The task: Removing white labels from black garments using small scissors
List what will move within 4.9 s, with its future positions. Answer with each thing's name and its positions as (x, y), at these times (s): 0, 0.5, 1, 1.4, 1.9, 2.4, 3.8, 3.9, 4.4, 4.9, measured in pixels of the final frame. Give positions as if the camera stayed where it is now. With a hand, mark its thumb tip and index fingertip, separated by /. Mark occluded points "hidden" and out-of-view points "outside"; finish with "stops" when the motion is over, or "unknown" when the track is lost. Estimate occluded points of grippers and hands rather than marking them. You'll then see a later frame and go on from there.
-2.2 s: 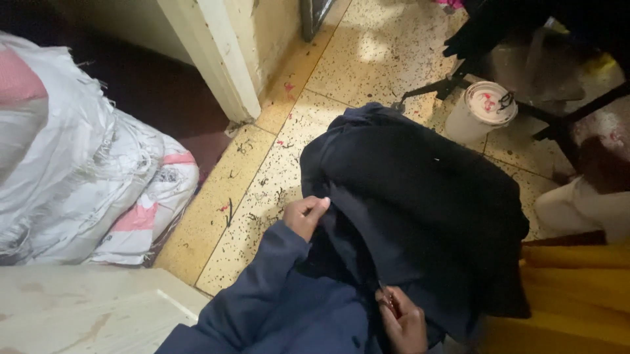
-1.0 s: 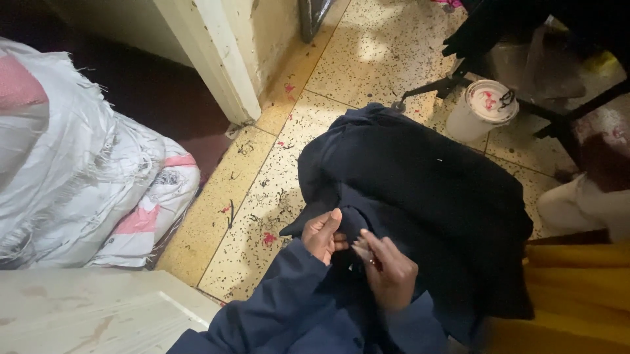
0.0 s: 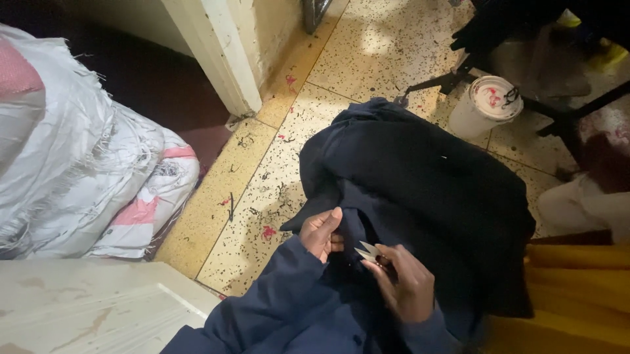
small thread scissors: (375, 257) (375, 257) (389, 252) (376, 245) (380, 258) (349, 307) (374, 226) (373, 224) (389, 231) (393, 230)
left hand: (339, 210)/(347, 224) (342, 215)/(335, 237) (343, 218)/(331, 237) (352, 223)/(345, 243) (350, 221)/(337, 242) (343, 217)/(349, 232) (352, 233)/(361, 226) (356, 239)/(364, 226) (344, 229)/(358, 218) (361, 247)/(365, 235)
right hand: (366, 267)/(376, 251) (367, 266)/(375, 252) (375, 259)/(382, 243) (364, 239)/(361, 245) (364, 254)/(367, 246) (342, 298)/(337, 296) (367, 229)/(359, 240) (367, 227)/(356, 240) (370, 232)/(369, 234) (376, 231)/(388, 242)

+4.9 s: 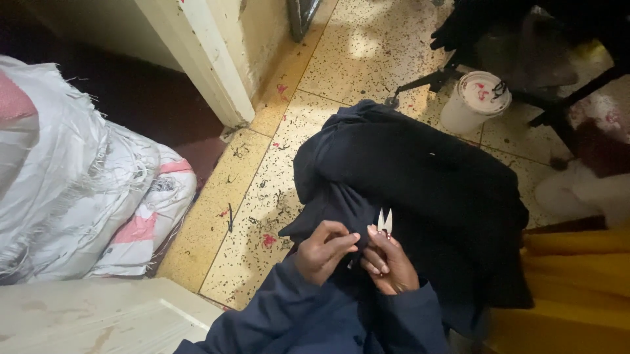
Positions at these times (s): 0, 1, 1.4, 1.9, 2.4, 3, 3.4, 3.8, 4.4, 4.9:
small thread scissors: (385, 228) (396, 233) (396, 250) (391, 241) (373, 247) (366, 248) (399, 250) (418, 295) (518, 297) (555, 232)
black T-shirt with white label: (392, 244) (395, 246) (392, 245) (389, 242) (390, 243) (388, 241) (385, 244) (390, 248) (417, 256) (418, 210)
left hand: (354, 247)/(357, 235) (369, 243)/(367, 219) (359, 231)/(366, 231) (362, 235)/(372, 228) (352, 242)/(361, 243) (353, 245)/(358, 249) (341, 230)/(350, 239) (309, 198)/(305, 204) (341, 245)/(341, 228) (310, 106)/(315, 103)
right hand: (368, 230)/(381, 240) (377, 234)/(382, 233) (378, 250)/(374, 254) (373, 241)/(373, 247) (363, 249)/(373, 251) (356, 246)/(366, 255) (394, 250)/(391, 253) (402, 299)/(416, 283) (507, 289)/(524, 282) (551, 229)/(557, 218)

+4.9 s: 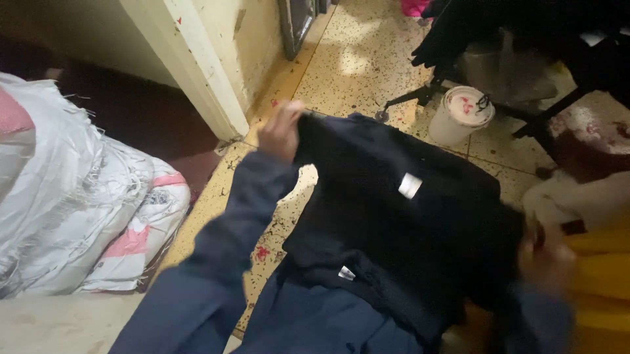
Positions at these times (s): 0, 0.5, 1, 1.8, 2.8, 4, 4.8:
small thread scissors: (533, 231) (523, 230) (445, 301) (424, 296) (459, 313) (461, 323) (423, 316)
black T-shirt with white label: (404, 211) (407, 181) stops
black T-shirt with white label: (359, 285) (359, 285) (402, 257) (414, 255) (396, 254) (414, 262) (408, 259)
left hand: (299, 113)/(304, 110) (281, 154)/(282, 152) (380, 293)/(383, 277) (369, 246)/(368, 254) (356, 255)/(370, 252) (368, 253)/(359, 273) (372, 258)/(349, 274)
right hand: (529, 228)/(534, 218) (514, 215)/(518, 220) (429, 289)/(423, 288) (399, 292)/(415, 271) (434, 306)/(435, 314) (441, 315)/(436, 324) (401, 302)/(396, 307)

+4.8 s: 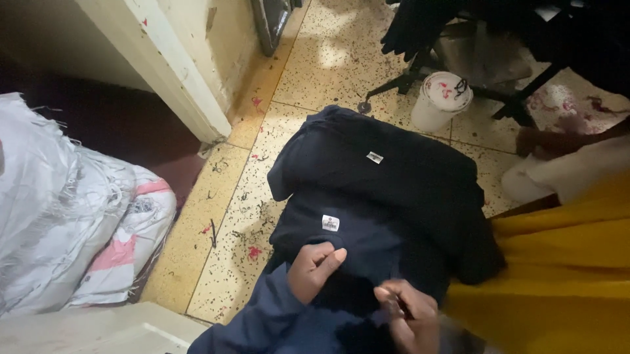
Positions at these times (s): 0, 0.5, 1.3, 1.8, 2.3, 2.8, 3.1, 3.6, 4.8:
small thread scissors: (398, 305) (377, 297) (407, 284) (426, 292) (374, 268) (374, 299) (359, 295) (381, 262) (325, 310)
left hand: (344, 252)/(323, 270) (343, 250)/(321, 267) (339, 249)/(330, 271) (334, 231)/(333, 250) (342, 222)/(346, 235) (348, 233)/(356, 239) (343, 232)/(350, 235) (343, 238)/(348, 244) (334, 231)/(356, 221)
right hand: (375, 293)/(372, 298) (362, 299)/(372, 289) (392, 286)/(404, 270) (408, 278)/(402, 288) (361, 262)/(362, 252) (358, 286)/(352, 291) (339, 300)/(357, 273) (367, 270)/(384, 255) (320, 301)/(316, 302)

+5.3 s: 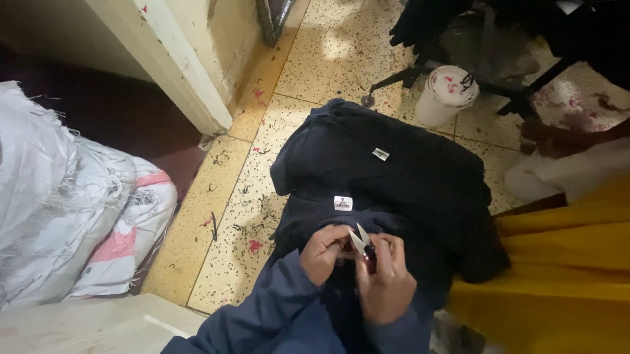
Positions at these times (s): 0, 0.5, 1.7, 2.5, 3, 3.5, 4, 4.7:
small thread scissors: (364, 248) (382, 250) (397, 255) (394, 262) (353, 289) (352, 282) (362, 280) (353, 241)
black T-shirt with white label: (372, 241) (367, 241) (370, 240) (370, 243) (374, 246) (373, 248) (372, 247) (346, 230)
left hand: (342, 243)/(360, 237) (347, 243)/(362, 239) (346, 240)/(350, 249) (349, 267)/(342, 282) (341, 269)/(336, 284) (344, 272)/(340, 288) (305, 243)/(305, 253) (320, 240)/(300, 230)
right hand: (357, 253)/(369, 239) (369, 257)/(376, 266) (375, 260)/(370, 252) (371, 264)/(370, 259) (357, 281)/(342, 303) (357, 276)/(343, 297) (372, 277)/(353, 293) (343, 244)/(340, 245)

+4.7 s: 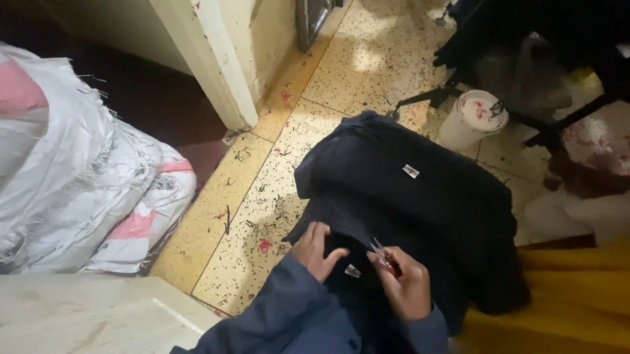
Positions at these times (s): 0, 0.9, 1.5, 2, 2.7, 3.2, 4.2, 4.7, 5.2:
small thread scissors: (384, 258) (416, 243) (407, 251) (564, 332) (375, 237) (395, 234) (416, 248) (380, 276) (381, 275)
black T-shirt with white label: (374, 246) (381, 242) (382, 245) (388, 246) (380, 240) (375, 240) (388, 241) stops
left hand: (347, 252)/(328, 239) (349, 234)/(362, 221) (357, 252)/(363, 235) (350, 249)/(355, 228) (352, 244)/(363, 225) (355, 263)/(364, 256) (356, 234)/(358, 243) (347, 229)/(349, 235) (349, 237)/(351, 239)
right hand: (373, 259)/(370, 260) (400, 237)/(401, 222) (390, 252)/(385, 252) (514, 311)/(523, 300) (364, 236)/(355, 238) (376, 233)/(387, 249) (397, 246)/(397, 252) (369, 281)/(380, 269) (371, 280)/(379, 270)

